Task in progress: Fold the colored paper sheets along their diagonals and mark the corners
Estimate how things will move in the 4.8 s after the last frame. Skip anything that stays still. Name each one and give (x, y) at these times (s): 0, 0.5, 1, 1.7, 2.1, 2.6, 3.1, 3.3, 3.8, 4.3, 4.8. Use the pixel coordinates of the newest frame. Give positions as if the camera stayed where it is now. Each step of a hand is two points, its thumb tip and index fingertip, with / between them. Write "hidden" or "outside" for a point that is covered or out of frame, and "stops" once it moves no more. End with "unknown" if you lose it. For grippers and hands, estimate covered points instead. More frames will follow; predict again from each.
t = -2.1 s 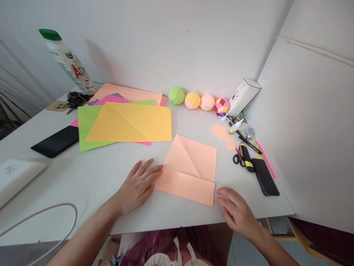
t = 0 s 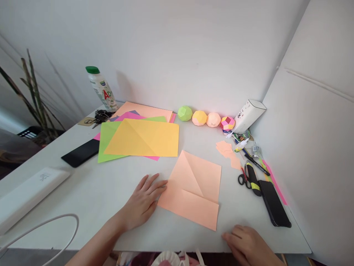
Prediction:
peach paper sheet with diagonal crease: (192, 188) (192, 186) (193, 187) (194, 188) (196, 187) (194, 186) (193, 185) (199, 186) (215, 187) (204, 189) (201, 194)
left hand: (154, 199)/(168, 190) (154, 193)/(162, 183) (153, 190)/(158, 187) (168, 188)/(176, 182) (197, 201)/(198, 180) (161, 173)/(153, 165) (170, 189)/(177, 173) (169, 197)/(173, 170) (171, 191)/(171, 169) (169, 188)/(169, 168) (171, 194)/(173, 188)
right hand: (233, 237)/(223, 238) (207, 208)/(207, 196) (209, 203)/(210, 199) (208, 206)/(208, 199) (209, 206)/(207, 198) (210, 206)/(208, 200) (213, 205)/(217, 211) (223, 199)/(226, 206) (237, 188)/(223, 189) (230, 194)/(227, 196) (224, 200)/(220, 198)

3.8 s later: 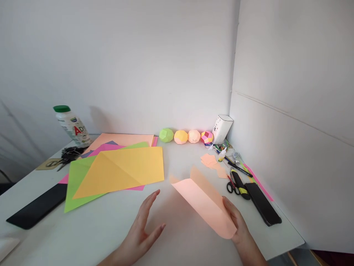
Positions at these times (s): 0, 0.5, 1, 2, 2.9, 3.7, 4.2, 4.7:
peach paper sheet with diagonal crease: (205, 201) (195, 207) (192, 213) (169, 192) (228, 143) (174, 200) (176, 202) (171, 212)
left hand: (160, 220)/(157, 195) (157, 217)/(154, 194) (160, 223)/(162, 215) (144, 199)/(150, 193) (147, 197)/(152, 193) (153, 204)/(159, 203) (156, 232)/(167, 224) (151, 202)/(149, 189)
right hand: (224, 195)/(213, 200) (219, 203)/(218, 207) (215, 211)/(211, 211) (231, 204)/(215, 203) (225, 196)/(223, 200) (183, 236)/(181, 234) (184, 239)/(182, 234) (200, 237)/(198, 248)

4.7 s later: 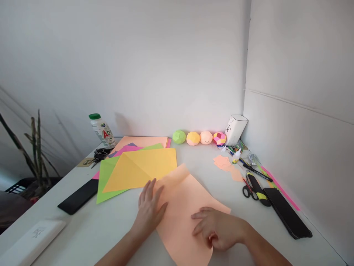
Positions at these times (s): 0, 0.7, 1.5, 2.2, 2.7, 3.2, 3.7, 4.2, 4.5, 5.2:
peach paper sheet with diagonal crease: (185, 213) (195, 195) (196, 201) (194, 197) (193, 194) (193, 194) (193, 193) (190, 193) stops
left hand: (166, 201)/(165, 188) (178, 210)/(179, 215) (173, 218)/(171, 197) (172, 210)/(177, 199) (189, 242)/(195, 219) outside/(195, 227) (201, 265)/(195, 224) stops
right hand: (214, 241)/(213, 253) (192, 251)/(190, 213) (220, 220)/(218, 220) (198, 205)/(197, 204) (195, 200)/(195, 206) (197, 202)/(186, 201) (199, 203)/(185, 200) (186, 200)/(176, 197) (175, 196)/(182, 203) (170, 194)/(181, 199)

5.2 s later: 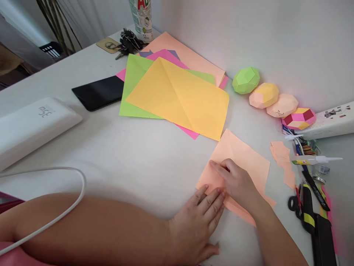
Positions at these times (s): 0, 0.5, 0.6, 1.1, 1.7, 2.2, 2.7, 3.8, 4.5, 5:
left hand: (222, 250)/(225, 205) (219, 251)/(223, 207) (218, 250)/(223, 206) (218, 248)/(222, 206) (217, 248)/(221, 208) (216, 248)/(220, 208) (217, 247)/(220, 208) (217, 245)/(220, 208) stops

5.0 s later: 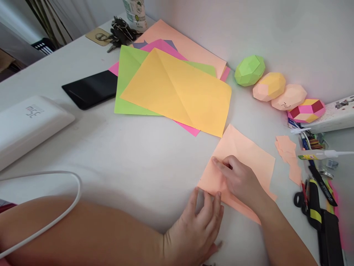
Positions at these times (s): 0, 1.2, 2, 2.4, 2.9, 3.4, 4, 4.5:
peach paper sheet with diagonal crease: (238, 171) (244, 173) (247, 175) (249, 179) (247, 179) (247, 180) (249, 181) (251, 182)
left hand: (221, 243)/(223, 206) (210, 204)/(205, 200) (201, 183)/(213, 164) (202, 186)/(212, 164) (203, 185)/(213, 163) (202, 186)/(212, 163) (202, 188)/(214, 165) (201, 188)/(212, 167)
right hand: (219, 160)/(230, 175) (221, 160)/(233, 175) (222, 163)/(231, 177) (214, 190)/(208, 191) (209, 196)/(203, 195) (216, 201)/(210, 202) (215, 199)/(213, 204) (259, 206)/(250, 196)

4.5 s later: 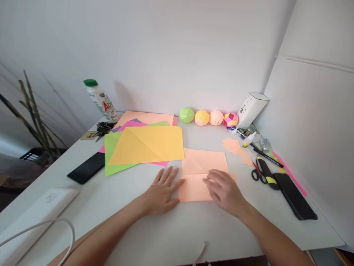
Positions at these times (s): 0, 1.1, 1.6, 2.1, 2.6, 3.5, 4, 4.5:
peach paper sheet with diagonal crease: (206, 175) (197, 189) (198, 184) (199, 183) (199, 184) stops
left hand: (179, 199)/(184, 180) (213, 200)/(204, 198) (215, 200)/(227, 183) (216, 200)/(226, 182) (218, 203)/(226, 182) stops
right hand: (211, 186)/(204, 183) (231, 196)/(225, 187) (233, 196)/(226, 183) (234, 195)/(226, 185) (235, 196)/(237, 188) (237, 198)/(238, 204) (240, 200)/(239, 205) (233, 196)/(237, 201)

